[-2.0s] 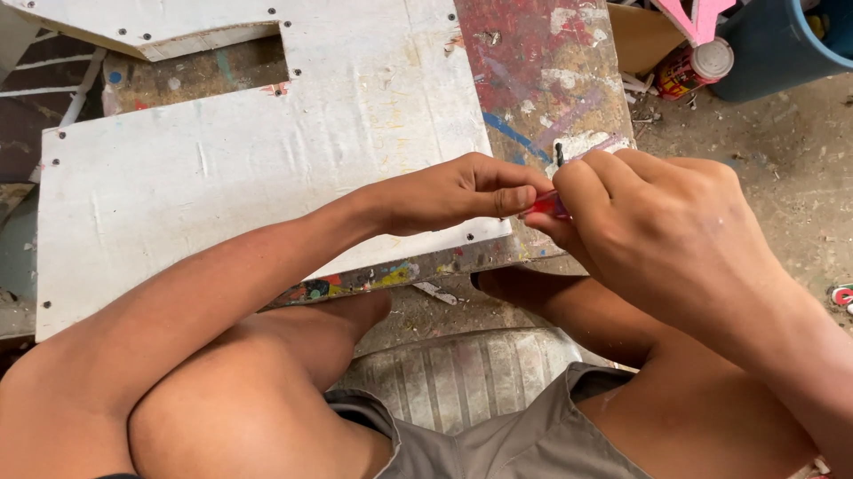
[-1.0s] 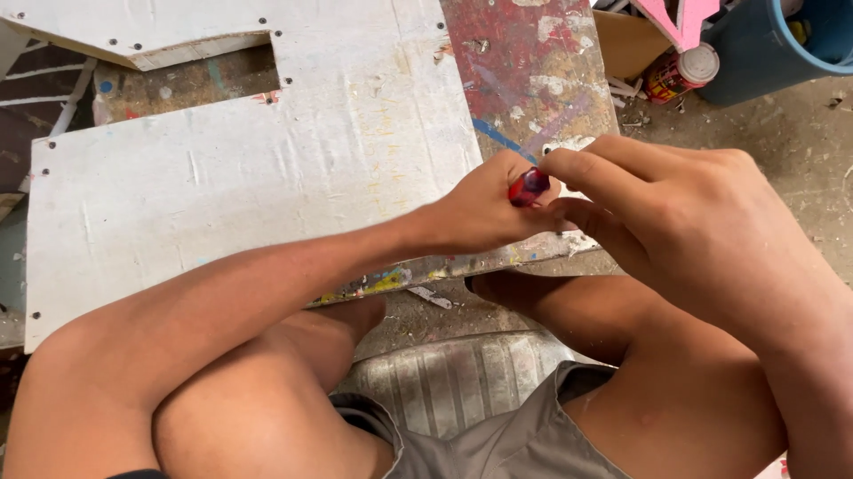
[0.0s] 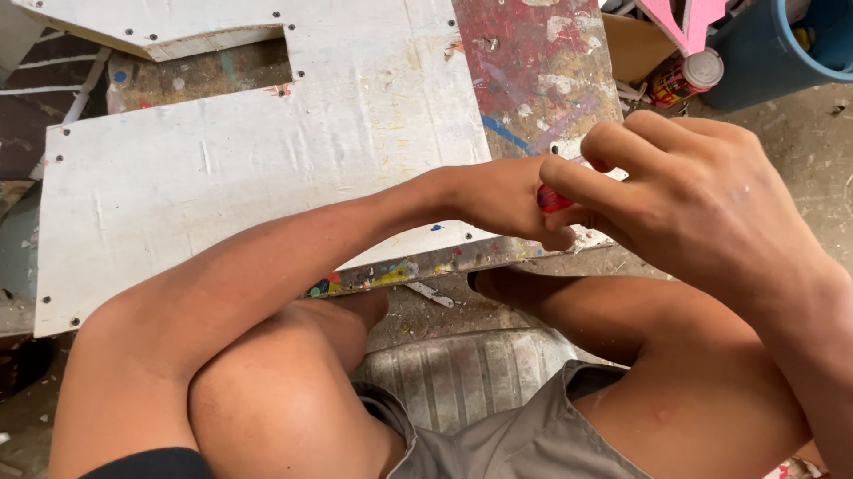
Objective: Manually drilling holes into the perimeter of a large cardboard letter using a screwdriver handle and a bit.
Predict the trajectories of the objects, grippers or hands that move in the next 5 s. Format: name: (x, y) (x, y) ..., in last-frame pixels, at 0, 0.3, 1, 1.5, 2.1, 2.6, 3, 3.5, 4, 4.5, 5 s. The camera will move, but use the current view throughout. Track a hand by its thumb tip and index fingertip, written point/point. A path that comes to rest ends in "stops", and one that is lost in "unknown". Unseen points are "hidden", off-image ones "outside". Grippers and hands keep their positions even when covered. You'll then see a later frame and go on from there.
red-handled screwdriver: (550, 198) (547, 190) (563, 191) (557, 192) (548, 203) (539, 207) (553, 195) (545, 189) (555, 202) (553, 195) (510, 213)
left hand: (563, 241)/(549, 213) (551, 233)/(537, 191) (560, 225)/(564, 189) (547, 215)/(527, 203) (553, 234)/(536, 206) (524, 226)/(562, 215) (541, 221)/(534, 197) (550, 220)/(537, 203) (534, 234)/(533, 235) (484, 220)/(511, 198) (453, 238)/(484, 188)
right hand: (556, 179)/(569, 180) (560, 153)/(588, 189) (535, 168)/(601, 200) (515, 192)/(598, 199) (575, 204)/(559, 184) (533, 206)/(582, 210) (524, 186)/(599, 217) (583, 185)/(579, 177) (539, 201)/(607, 222) (564, 196)/(554, 201) (546, 208)/(556, 233)

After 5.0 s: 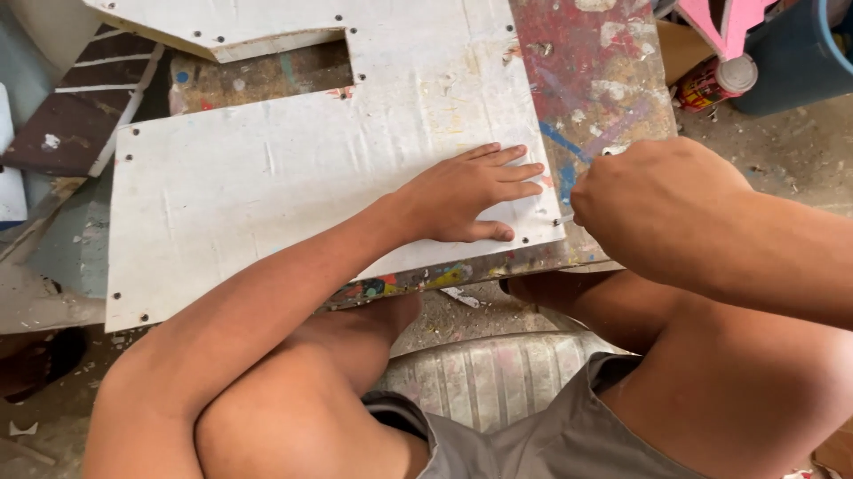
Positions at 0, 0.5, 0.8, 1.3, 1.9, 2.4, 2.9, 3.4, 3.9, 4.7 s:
red-handled screwdriver: (578, 216) (600, 219) (592, 216) (614, 221) (587, 218) (584, 219) (592, 215) (587, 218) (618, 203) (585, 220)
left hand: (510, 239)/(543, 190) (504, 237)/(535, 194) (507, 235)/(537, 193) (506, 233)/(533, 194) (506, 231)/(533, 190) (504, 229)/(532, 191) (508, 230)/(533, 190) (508, 228)/(532, 191) stops
right hand: (618, 212)/(626, 236) (610, 221)/(653, 234) (604, 241)/(643, 210) (618, 233)/(664, 241) (635, 208)/(635, 223) (627, 205)/(629, 218) (613, 207)/(632, 223) (627, 217)/(625, 235) (635, 196)/(635, 208) (622, 205)/(624, 223)

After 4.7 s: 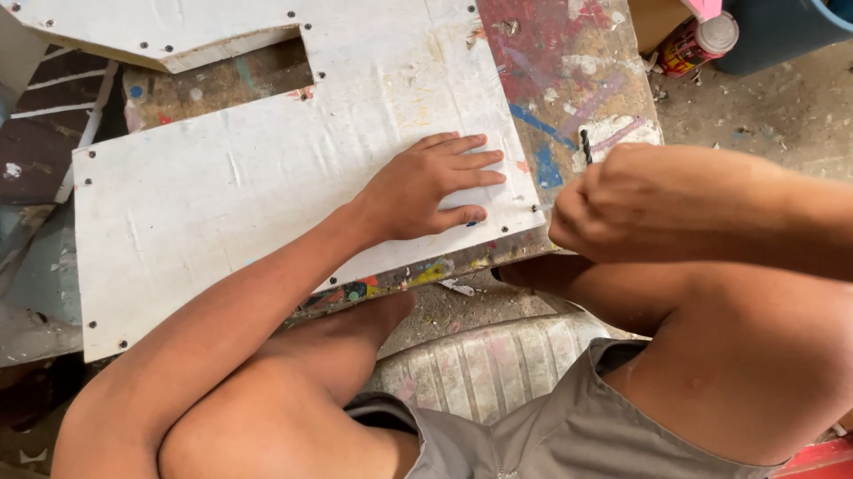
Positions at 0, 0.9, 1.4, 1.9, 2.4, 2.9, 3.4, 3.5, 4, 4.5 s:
red-handled screwdriver: (556, 209) (587, 204) (560, 209) (576, 230) (565, 217) (592, 203) (572, 197) (552, 209) (599, 218) (584, 203)
right hand: (591, 191)/(595, 209) (583, 216)/(606, 212) (589, 200)/(604, 214) (571, 237)/(595, 240) (606, 208)/(587, 224) (595, 214)/(602, 207) (599, 202)/(577, 204) (586, 202)/(597, 215) (637, 221)/(631, 233) (566, 182)/(585, 193)

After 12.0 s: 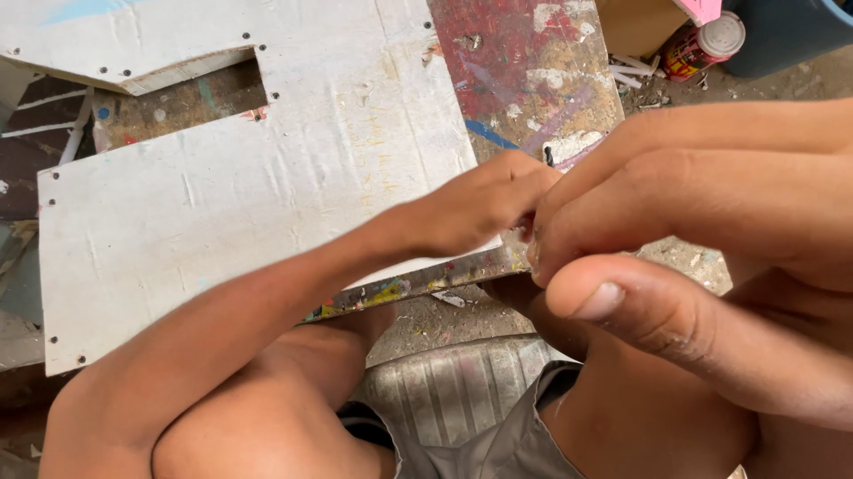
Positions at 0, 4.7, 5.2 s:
red-handled screwdriver: (524, 224) (508, 194) (524, 195)
left hand: (563, 193)/(529, 224) (565, 169)/(529, 212) (601, 282)/(529, 254)

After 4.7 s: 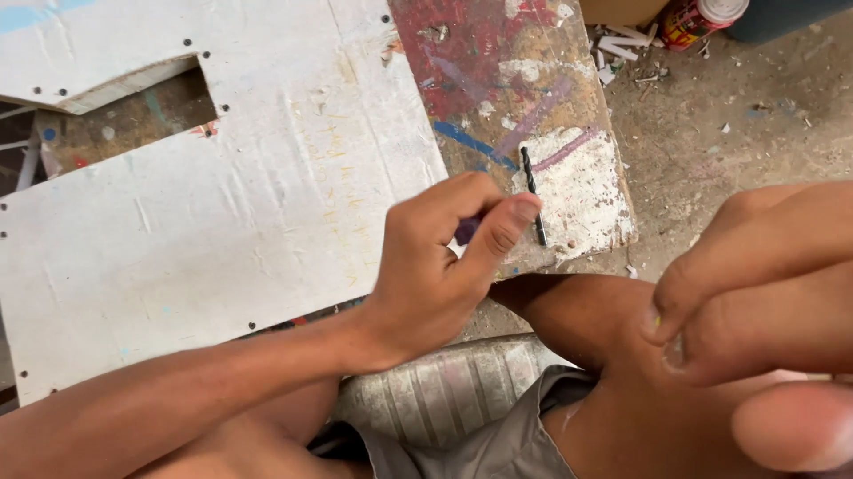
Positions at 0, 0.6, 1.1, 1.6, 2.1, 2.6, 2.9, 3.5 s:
red-handled screwdriver: (465, 230) (484, 229) (500, 228) (497, 277) (435, 238) (488, 182) (460, 249) (488, 286)
large white cardboard letter: (251, 152) (251, 152) (251, 152) (251, 152) (251, 152) (245, 157) (267, 186) (282, 222)
left hand: (525, 204)/(491, 247) (572, 322)/(494, 291) (518, 180)/(483, 238) (551, 290)/(478, 259) (477, 193)/(423, 203) (280, 77)/(221, 72) (296, 126)/(214, 102) (272, 155)/(236, 156)

